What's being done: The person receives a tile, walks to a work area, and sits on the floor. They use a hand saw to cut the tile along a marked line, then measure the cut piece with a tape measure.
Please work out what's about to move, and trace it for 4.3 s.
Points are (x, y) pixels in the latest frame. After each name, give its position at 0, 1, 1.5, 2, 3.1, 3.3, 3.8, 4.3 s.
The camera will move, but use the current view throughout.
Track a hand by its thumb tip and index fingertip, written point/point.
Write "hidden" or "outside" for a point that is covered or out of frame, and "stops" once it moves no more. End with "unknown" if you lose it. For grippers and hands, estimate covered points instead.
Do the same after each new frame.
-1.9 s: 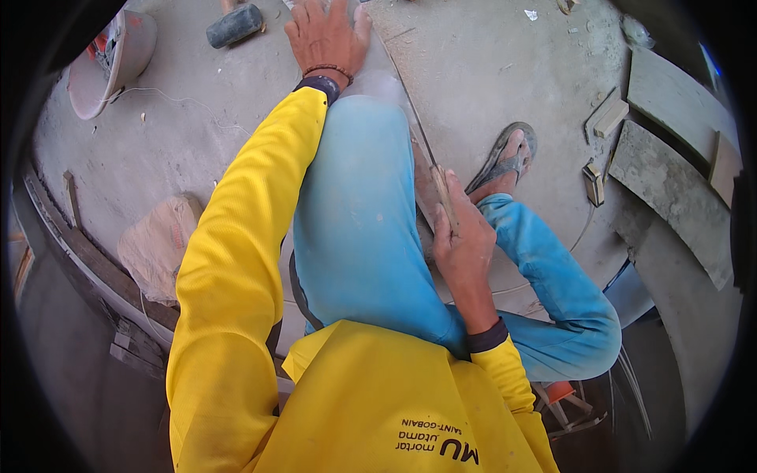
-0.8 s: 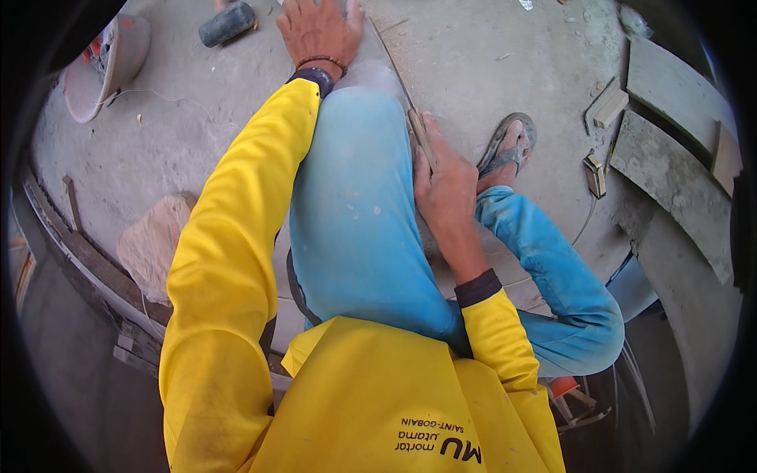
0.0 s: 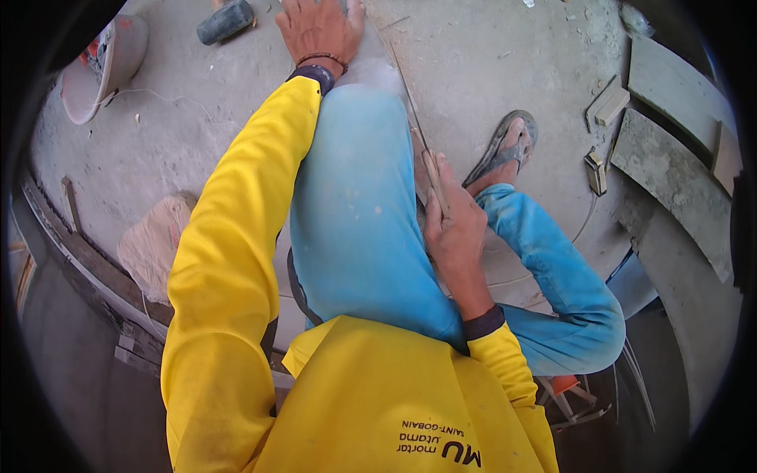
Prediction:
hand saw with wooden handle: (422, 140) (417, 112) (415, 111) (424, 139) (424, 138) (424, 128) (423, 136) (454, 103)
flat rectangular plastering float with wooden handle: (368, 61) (367, 54) (365, 55) (365, 56) (365, 60) (365, 59) (357, 57) (350, 55)
right hand: (432, 195)/(443, 154) (430, 162)/(436, 123) (427, 163)/(436, 123) (432, 190)/(445, 149) (433, 188)/(444, 147) (431, 177)/(441, 138) (437, 185)/(446, 148) (460, 153)/(472, 118)

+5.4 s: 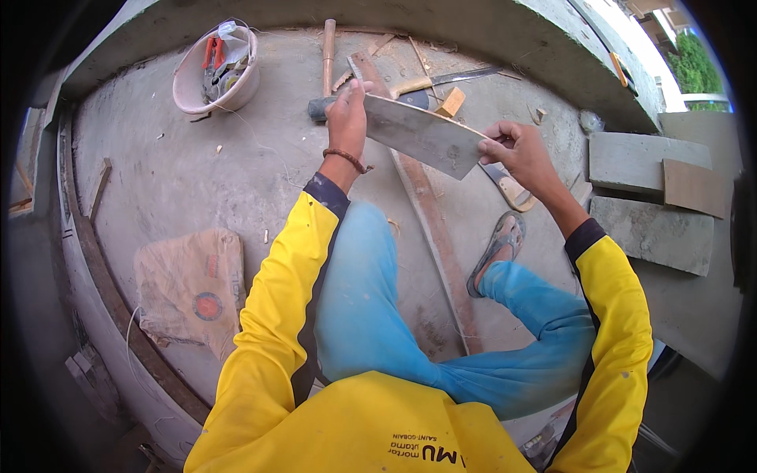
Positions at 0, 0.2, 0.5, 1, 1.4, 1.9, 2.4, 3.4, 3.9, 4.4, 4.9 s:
flat rectangular plastering float with wooden handle: (421, 134) (419, 118) (409, 114) (391, 111) (411, 125) (404, 142) (406, 149) (386, 146) (363, 155) (380, 162) (385, 165)
left hand: (361, 83)/(367, 87) (361, 91)/(380, 99) (349, 99)/(365, 92) (345, 78)/(355, 83) (399, 154)/(382, 139) (374, 150)/(370, 164) (381, 148)/(376, 158) (361, 148)/(357, 162) (330, 141)/(326, 156) (349, 145)/(350, 162) (368, 149)/(366, 151)
right hand: (485, 145)/(485, 140) (483, 149)/(481, 140) (468, 161)/(469, 153) (458, 142)/(461, 112) (412, 147)/(427, 124) (406, 153)/(419, 138) (407, 161)/(419, 143) (391, 181)/(403, 145) (435, 135)/(426, 126) (389, 177)/(397, 147) (389, 171)/(390, 155)

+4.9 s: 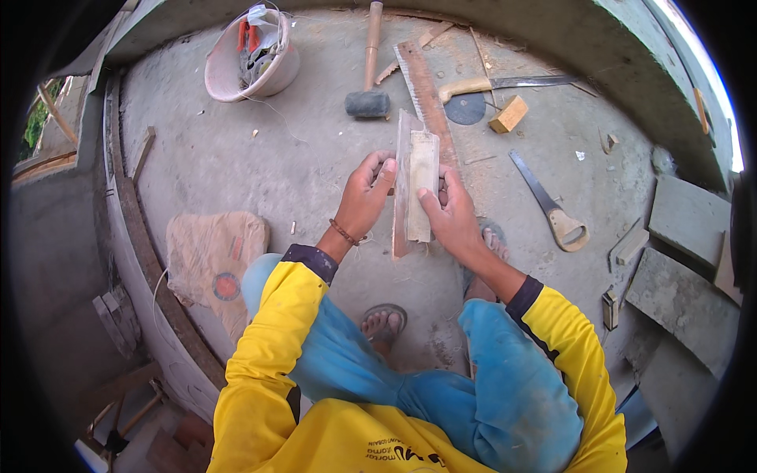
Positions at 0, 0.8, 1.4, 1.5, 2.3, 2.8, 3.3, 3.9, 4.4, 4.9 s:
flat rectangular plastering float with wooden handle: (415, 183) (381, 176) (380, 162) (385, 165) (422, 188) (420, 196) (415, 203) (411, 177) (426, 190) (427, 196)
abrasive disc, orange label and dark back: (465, 108) (461, 108) (468, 141) (471, 147) (463, 139) (458, 174) (447, 158) (419, 221) (446, 172) (486, 123)
left hand: (396, 164)/(398, 162) (358, 169)/(372, 177) (371, 159)/(365, 154) (379, 162)/(374, 156) (408, 173)/(412, 162) (412, 187)/(413, 176) (404, 181)/(412, 174) (397, 166)/(409, 164) (413, 167)/(428, 168) (415, 181)/(439, 189)
right hand: (418, 192)/(425, 170) (467, 135)/(469, 111) (473, 168)/(475, 138) (474, 174)/(478, 144) (456, 122)/(467, 126) (454, 149)/(474, 150) (452, 127)/(468, 132) (427, 177)/(443, 177) (448, 150)/(465, 154) (492, 104)/(501, 119)

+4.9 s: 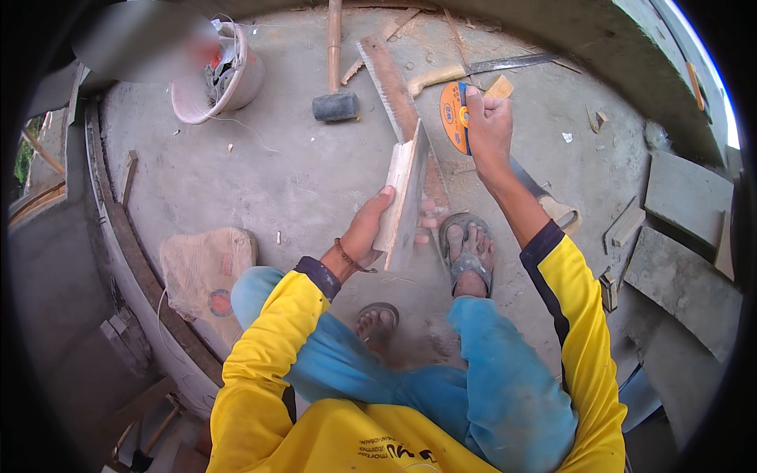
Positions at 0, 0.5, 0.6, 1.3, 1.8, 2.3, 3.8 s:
flat rectangular plastering float with wooden handle: (405, 197) (403, 187) (409, 205) (402, 199) (411, 180) (410, 210) (400, 214)
abrasive disc, orange label and dark back: (459, 118) (396, 203) (416, 162) (403, 186) (393, 233) (438, 155) (431, 164)
left hand: (390, 185)/(418, 188) (391, 183)/(422, 190) (394, 183)/(422, 190) (388, 187)/(419, 188) (388, 193)/(419, 189) (402, 194)/(432, 207) (386, 194)/(397, 196)
right hand: (466, 94)/(478, 108) (398, 165)/(421, 159) (409, 142)/(431, 143) (399, 166)/(422, 165) (393, 180)/(417, 175) (433, 127)/(449, 133) (413, 153)/(445, 150)

